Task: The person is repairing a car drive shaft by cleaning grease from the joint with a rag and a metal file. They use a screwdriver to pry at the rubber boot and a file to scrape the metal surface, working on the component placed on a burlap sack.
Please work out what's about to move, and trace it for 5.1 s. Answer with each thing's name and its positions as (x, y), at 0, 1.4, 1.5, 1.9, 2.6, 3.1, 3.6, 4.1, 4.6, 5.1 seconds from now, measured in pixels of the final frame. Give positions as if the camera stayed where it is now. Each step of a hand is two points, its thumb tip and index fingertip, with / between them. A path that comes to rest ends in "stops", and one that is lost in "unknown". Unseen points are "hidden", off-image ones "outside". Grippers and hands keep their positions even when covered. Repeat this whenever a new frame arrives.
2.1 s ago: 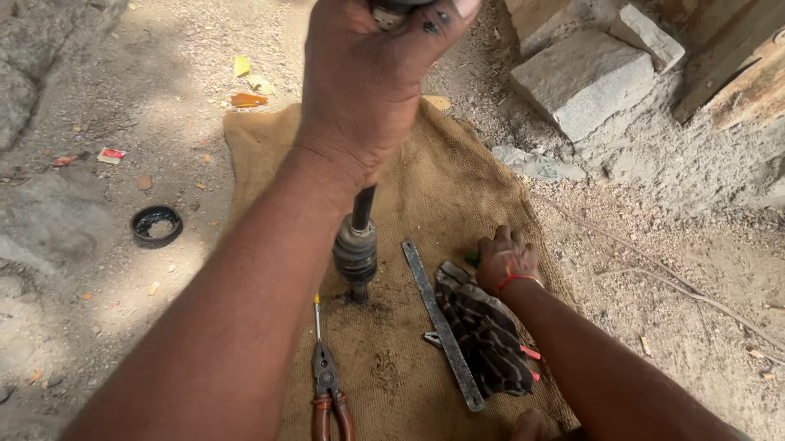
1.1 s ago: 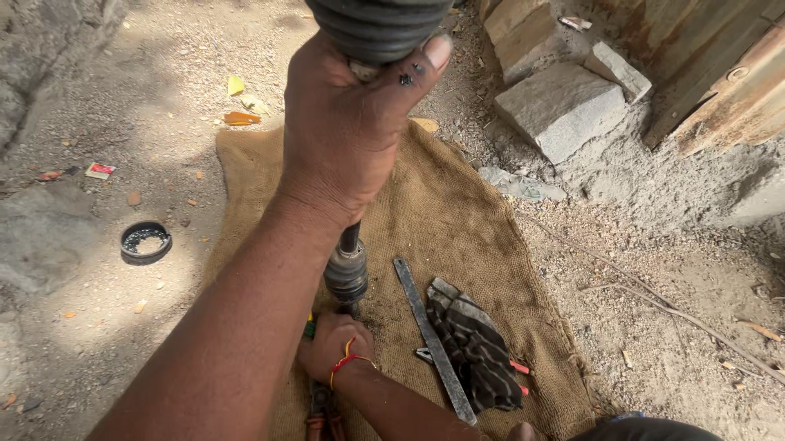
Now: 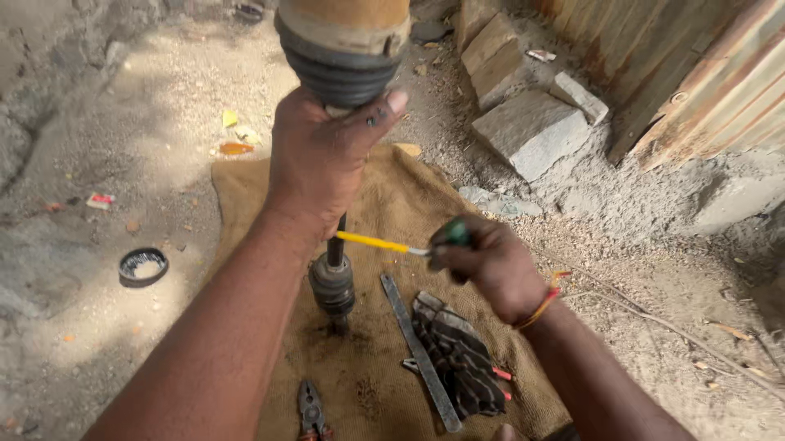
drive shaft with rubber boots: (337, 220) (394, 162) (394, 160) (388, 158) (388, 165) (396, 171) (386, 165) (388, 171) (375, 156) (364, 189)
green screwdriver handle: (451, 234) (495, 195) (507, 195) (517, 181) (532, 163) (497, 179) (488, 174) (481, 177) (406, 308) (435, 238)
yellow-sleeved screwdriver blade: (378, 244) (447, 194) (453, 190) (466, 178) (437, 204) (411, 224) (412, 212) (408, 223) (434, 363) (395, 282)
left hand: (403, 101)/(393, 96) (439, 215)/(430, 210) (439, 214)/(431, 212) (434, 211)/(425, 210) (435, 216)/(427, 212) (441, 220)/(429, 209) (433, 214)/(424, 210) (438, 213)/(426, 216) (420, 164)/(414, 185) (438, 129)/(413, 130)
right hand: (433, 260)/(430, 258) (507, 160)/(472, 159) (517, 171)/(486, 158) (535, 191)/(528, 170) (534, 151)/(549, 111) (486, 166)/(504, 130) (490, 168)/(504, 131) (479, 173)/(493, 135) (400, 299)/(399, 285) (418, 253)/(427, 228)

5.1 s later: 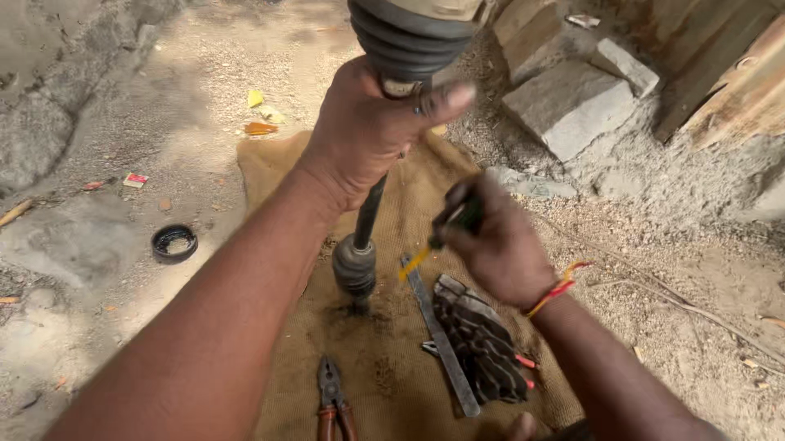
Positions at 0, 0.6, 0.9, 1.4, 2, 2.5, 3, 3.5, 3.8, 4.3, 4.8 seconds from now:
drive shaft with rubber boots: (383, 165) (383, 187) (376, 191) (366, 187) (355, 186) (353, 189) (364, 120) (352, 153) (351, 99) (358, 99) (377, 102)
green screwdriver handle: (459, 219) (477, 191) (471, 199) (451, 189) (416, 206) (426, 186) (408, 148) (402, 133) (401, 122) (401, 126) (415, 133)
yellow-sleeved screwdriver blade: (413, 263) (414, 228) (409, 233) (396, 229) (373, 241) (386, 225) (385, 200) (373, 204) (375, 195) (376, 193) (381, 199)
red-handled pliers: (332, 404) (332, 404) (332, 404) (332, 404) (332, 404) (332, 404) (332, 404) (332, 404) (332, 385) (457, 236) (440, 97)
left hand: (463, 98)/(437, 101) (471, 106)/(453, 112) (457, 106)/(443, 111) (441, 102)/(427, 110) (431, 88)/(406, 116) (426, 89)/(407, 109) (422, 148)/(420, 127) (418, 139)/(414, 119) (414, 138)/(404, 117) (412, 138)/(407, 124) (424, 142)/(419, 130)
right hand: (440, 235)/(451, 209) (459, 202)/(477, 174) (453, 210)/(470, 192) (424, 195)/(443, 188) (445, 157)/(419, 193) (473, 125)/(438, 151) (424, 79)/(401, 85) (456, 152)/(433, 169) (451, 240)/(441, 243) (464, 224)/(473, 190) (470, 122)/(458, 66)

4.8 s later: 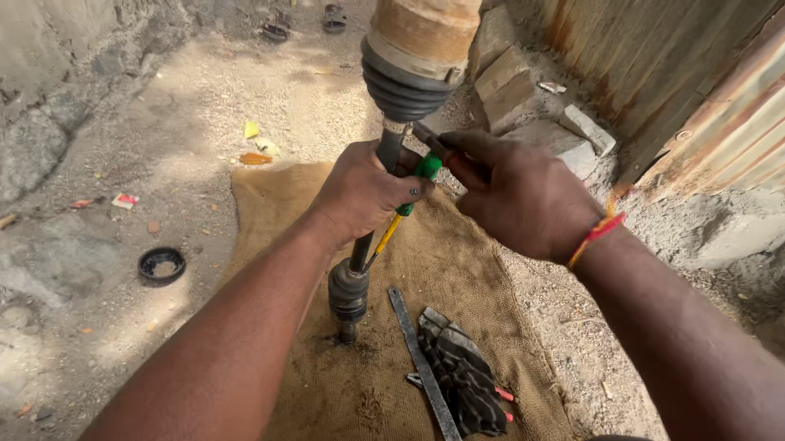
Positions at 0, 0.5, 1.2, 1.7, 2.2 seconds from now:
drive shaft with rubber boots: (389, 153) (376, 154) (365, 156) (355, 157) (336, 150)
green screwdriver handle: (420, 181) (408, 180) (401, 178) (396, 186) (381, 177)
yellow-sleeved screwdriver blade: (385, 238) (379, 239) (374, 240) (375, 244) (361, 237)
red-handled pliers: (451, 157) (445, 163) (500, 153) (444, 171) (438, 173)
left hand: (428, 190)/(423, 179) (415, 188)/(409, 178) (409, 188)/(401, 177) (405, 186)/(394, 174) (386, 189)/(376, 177)
right hand: (471, 177)/(461, 131) (459, 188)/(454, 133) (468, 163)/(468, 126) (456, 187)/(450, 126) (441, 221)/(444, 165)

